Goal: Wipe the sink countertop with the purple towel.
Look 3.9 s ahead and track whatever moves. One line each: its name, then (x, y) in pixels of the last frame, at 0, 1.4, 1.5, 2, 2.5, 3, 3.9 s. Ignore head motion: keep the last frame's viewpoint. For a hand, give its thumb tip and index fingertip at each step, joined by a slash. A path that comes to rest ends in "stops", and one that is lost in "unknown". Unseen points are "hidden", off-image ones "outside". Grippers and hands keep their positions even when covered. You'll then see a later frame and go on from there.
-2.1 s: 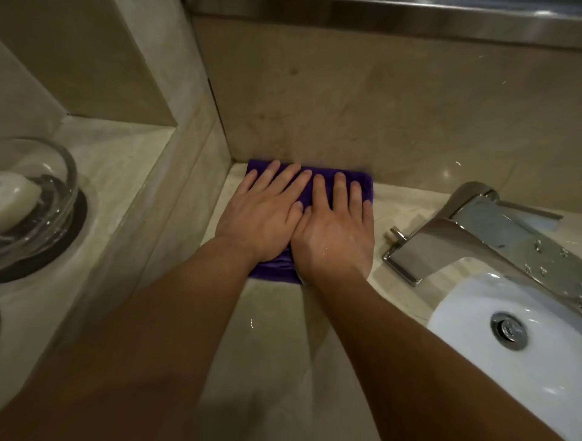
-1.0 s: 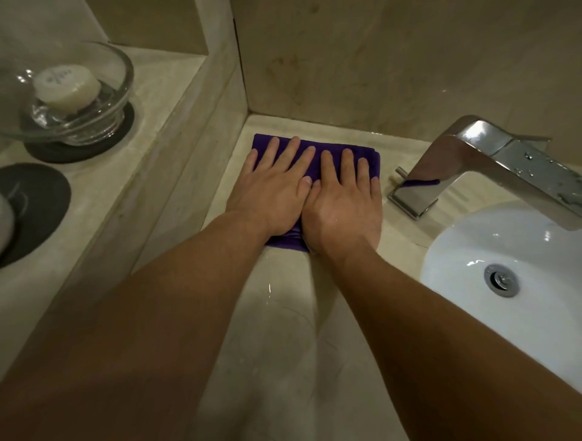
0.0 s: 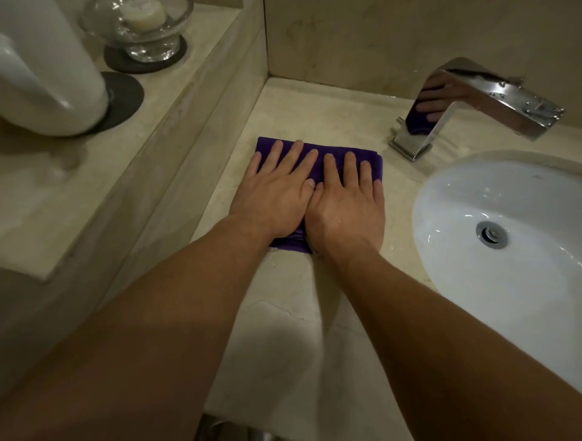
purple towel: (314, 195) (291, 304) (291, 313) (290, 346) (343, 376) (470, 420) outside
left hand: (310, 176)/(311, 144) (278, 286)/(282, 240) (279, 296)/(283, 249) (287, 326)/(289, 273) (346, 359)/(345, 300) (482, 405)/(472, 338) outside
right hand: (321, 182)/(335, 152) (296, 300)/(312, 251) (296, 310)/(312, 260) (300, 341)/(319, 285) (357, 377)/(375, 313) (499, 425)/(504, 352) outside

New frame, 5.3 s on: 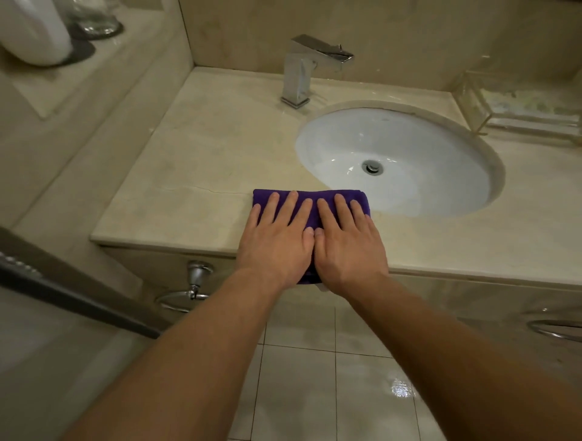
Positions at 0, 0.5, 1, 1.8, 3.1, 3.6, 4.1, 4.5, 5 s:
purple towel: (312, 235) (314, 239) (325, 218) (332, 225) (570, 255) (563, 252) (430, 242) (299, 230) (174, 217)
left hand: (308, 223)/(306, 193) (293, 207)/(290, 185) (282, 174)/(293, 165) (311, 204)/(311, 200) (571, 246)/(558, 213) outside/(574, 216) (447, 236)/(442, 205) (308, 224)/(308, 193) (175, 209)/(184, 177)
right hand: (319, 227)/(323, 198) (339, 212)/(340, 189) (371, 184)/(363, 172) (355, 204)/(360, 210) outside/(574, 224) outside (458, 229)/(455, 206) (319, 217)/(323, 191) (189, 202)/(203, 176)

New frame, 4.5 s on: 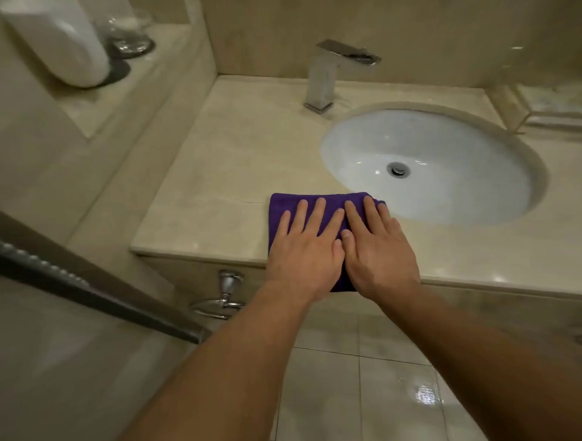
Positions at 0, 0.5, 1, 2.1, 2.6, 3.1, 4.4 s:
purple towel: (328, 240) (206, 227) (192, 223) (232, 136) (240, 106) (246, 90) (246, 133)
left hand: (338, 234)/(337, 202) (207, 221)/(215, 189) (191, 215)/(187, 184) (233, 127)/(229, 103) (238, 95)/(236, 81) (245, 80)/(244, 68) (245, 125)/(238, 104)
right hand: (349, 227)/(352, 199) (220, 213)/(232, 187) (193, 220)/(205, 191) (237, 130)/(246, 108) (245, 100)/(251, 89) (250, 81)/(257, 73) (250, 126)/(258, 105)

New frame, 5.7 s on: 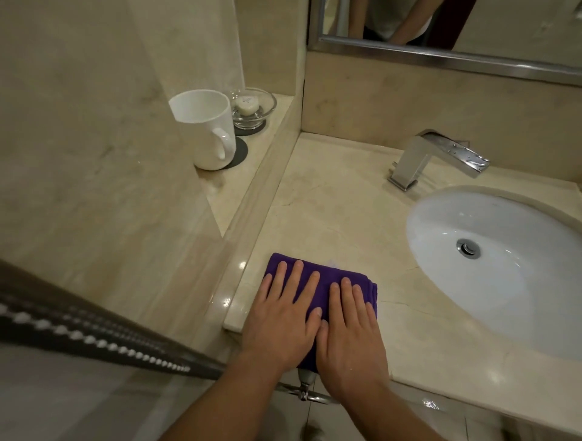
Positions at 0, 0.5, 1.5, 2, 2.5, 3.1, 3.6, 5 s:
purple towel: (316, 313) (309, 250) (307, 245) (296, 295) (289, 318) (291, 329) (393, 393) (538, 185)
left hand: (319, 305)/(313, 267) (311, 241)/(308, 210) (309, 237)/(305, 209) (296, 288)/(292, 252) (281, 394)/(285, 325) (251, 379)/(284, 316) (328, 364)/(363, 330) (515, 203)/(534, 178)
right hand: (326, 321)/(336, 296) (315, 249)/(325, 222) (315, 246)/(325, 220) (305, 303)/(314, 267) (296, 416)/(301, 336) (316, 388)/(299, 329) (445, 396)/(419, 363) (578, 213)/(563, 183)

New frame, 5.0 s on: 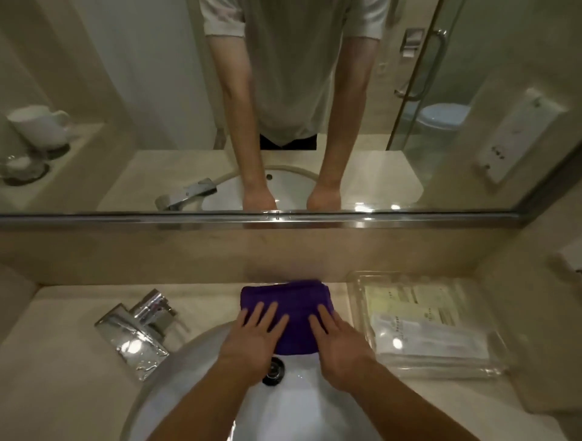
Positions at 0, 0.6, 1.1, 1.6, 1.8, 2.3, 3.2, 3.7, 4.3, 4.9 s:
purple towel: (287, 316) (291, 315) (306, 316) (308, 315) (308, 316) (270, 315) (216, 323) (251, 310) (298, 313) (214, 333)
left hand: (265, 347)/(286, 306) (294, 326)/(286, 301) (317, 326)/(317, 296) (313, 321)/(308, 298) (312, 321)/(307, 297) (271, 325)/(266, 300) (216, 330)/(210, 309) (253, 316)/(245, 295) (302, 320)/(297, 287) (224, 364)/(201, 321)
right hand: (322, 348)/(312, 307) (302, 325)/(313, 306) (320, 322)/(324, 285) (317, 315)/(334, 288) (315, 319)/(332, 290) (275, 322)/(287, 288) (227, 350)/(222, 307) (265, 343)/(262, 290) (309, 341)/(314, 295) (221, 364)/(220, 312)

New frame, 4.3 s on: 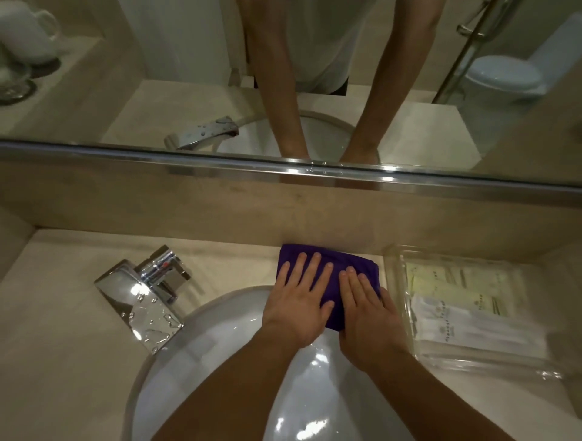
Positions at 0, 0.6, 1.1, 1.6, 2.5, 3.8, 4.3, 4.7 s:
purple towel: (327, 286) (231, 299) (206, 317) (164, 351) (161, 345) (226, 317) (228, 357) (202, 429)
left hand: (332, 294)/(328, 257) (241, 333)/(216, 285) (222, 345)/(191, 303) (175, 371)/(142, 337) (177, 362)/(146, 329) (198, 326)/(189, 299) (186, 373)/(186, 367) (119, 423)/(113, 430)
right hand: (337, 318)/(349, 268) (238, 333)/(239, 277) (218, 347)/(207, 292) (184, 371)/(167, 323) (184, 354)/(177, 315) (239, 296)/(227, 278) (246, 337)/(245, 317) (218, 367)/(227, 343)

